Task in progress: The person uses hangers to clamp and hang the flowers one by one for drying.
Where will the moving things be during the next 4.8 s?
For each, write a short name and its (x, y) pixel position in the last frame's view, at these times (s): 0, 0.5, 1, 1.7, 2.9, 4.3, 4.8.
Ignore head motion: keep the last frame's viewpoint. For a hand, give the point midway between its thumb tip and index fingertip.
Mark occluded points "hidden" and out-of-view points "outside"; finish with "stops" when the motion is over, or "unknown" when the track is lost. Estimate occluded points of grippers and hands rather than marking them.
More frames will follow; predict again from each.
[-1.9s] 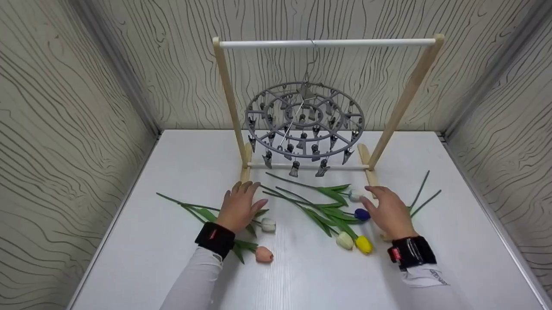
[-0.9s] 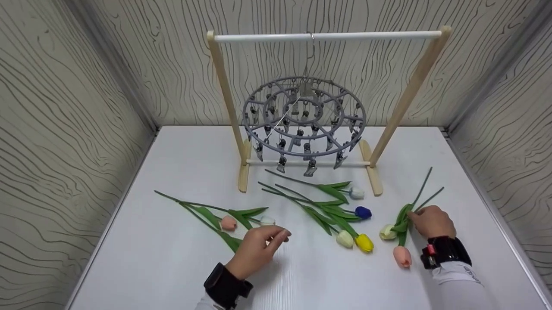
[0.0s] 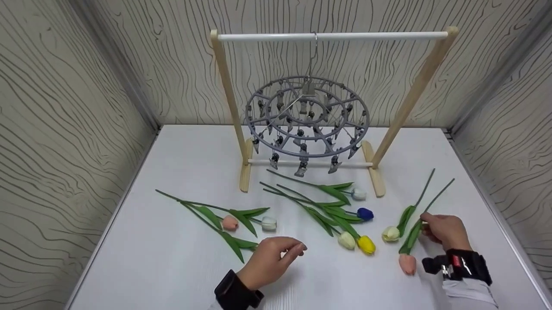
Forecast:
peach-pink artificial tulip: (422, 219) (413, 211) (372, 221) (327, 223) (324, 212) (302, 201) (298, 194)
left hand: (311, 256) (314, 252) (321, 241) (333, 230) (330, 230) (313, 217) (310, 210)
right hand: (430, 226) (418, 216) (376, 230) (334, 240) (330, 215) (322, 174) (324, 182)

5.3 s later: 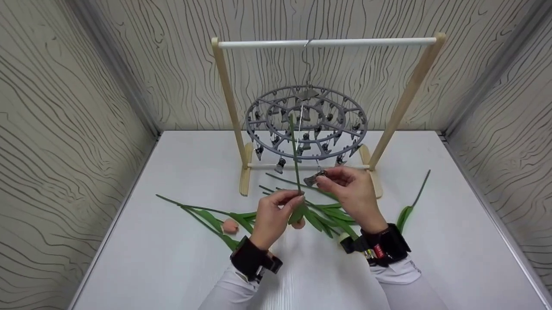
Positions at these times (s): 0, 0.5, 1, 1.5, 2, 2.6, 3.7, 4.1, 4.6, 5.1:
peach-pink artificial tulip: (299, 190) (306, 188) (308, 188) (304, 189) (302, 190) (297, 188) (284, 168) (284, 166) (292, 174) (292, 174)
left hand: (311, 204) (311, 201) (313, 201) (313, 200) (314, 201) (306, 197) (284, 180) (282, 180) (277, 184) (295, 209)
right hand: (325, 185) (328, 186) (326, 188) (325, 188) (322, 190) (321, 190) (421, 221) (423, 222) (415, 223) (421, 225)

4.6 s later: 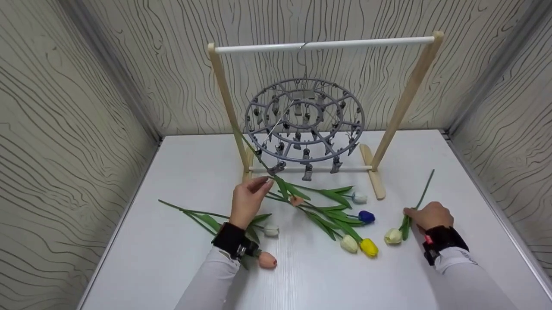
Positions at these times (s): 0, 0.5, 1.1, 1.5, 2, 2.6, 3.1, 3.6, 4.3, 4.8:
cream-white artificial tulip: (416, 209) (419, 213) (402, 195) (363, 216) (335, 227) (325, 230) (323, 229) (320, 223) (314, 213) (310, 208)
left hand: (278, 187) (296, 213) (315, 225) (324, 226) (333, 232) (334, 237) (334, 238) (332, 234) (329, 227) (323, 219)
right hand: (419, 224) (426, 226) (405, 212) (370, 232) (345, 244) (335, 246) (332, 244) (353, 203) (334, 173) (333, 181)

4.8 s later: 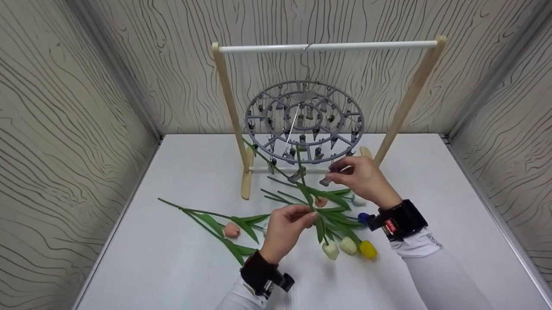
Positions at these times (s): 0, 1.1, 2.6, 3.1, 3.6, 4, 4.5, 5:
cream-white artificial tulip: (312, 208) (300, 193) (298, 191) (295, 185) (293, 178) (290, 177) (297, 181) (297, 181)
cream-white artificial tulip: (293, 205) (293, 205) (293, 205) (293, 205) (293, 205) (293, 205) (293, 205) (308, 212)
left hand: (323, 221) (314, 204) (313, 200) (306, 196) (301, 191) (298, 191) (292, 222) (290, 239)
right hand: (333, 182) (327, 185) (319, 185) (342, 208) (352, 227) (347, 231) (338, 233) (333, 236)

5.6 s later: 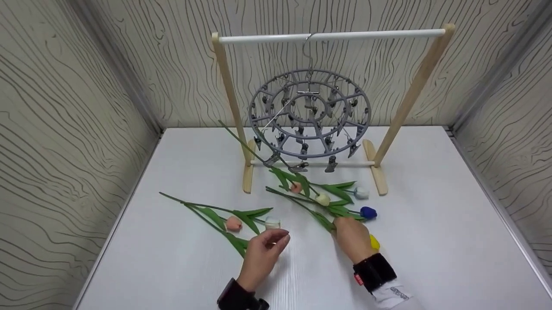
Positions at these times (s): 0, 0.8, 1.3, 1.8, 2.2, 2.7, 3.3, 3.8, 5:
cream-white artificial tulip: (310, 211) (310, 231) (305, 241) (306, 233) (310, 230) (313, 224) (313, 221) (306, 198) (310, 184)
left hand: (296, 242) (295, 236) (298, 237) (301, 231) (305, 227) (308, 220) (308, 212) (302, 205) (305, 186)
right hand: (343, 239) (342, 263) (337, 272) (357, 247) (370, 196) (354, 163) (347, 167) (350, 169) (334, 177)

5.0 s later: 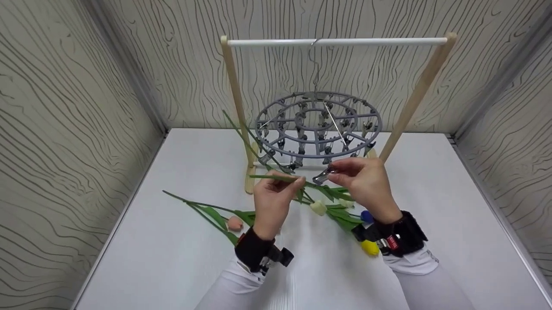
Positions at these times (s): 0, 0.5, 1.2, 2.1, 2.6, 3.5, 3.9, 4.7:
cream-white artificial tulip: (311, 185) (315, 183) (315, 183) (307, 185) (304, 178) (317, 174) stops
left hand: (307, 187) (309, 183) (307, 181) (286, 192) (286, 200) (281, 206) (283, 223) (289, 237)
right hand: (336, 179) (334, 181) (329, 180) (317, 182) (318, 181) (345, 190) (362, 221) (351, 233)

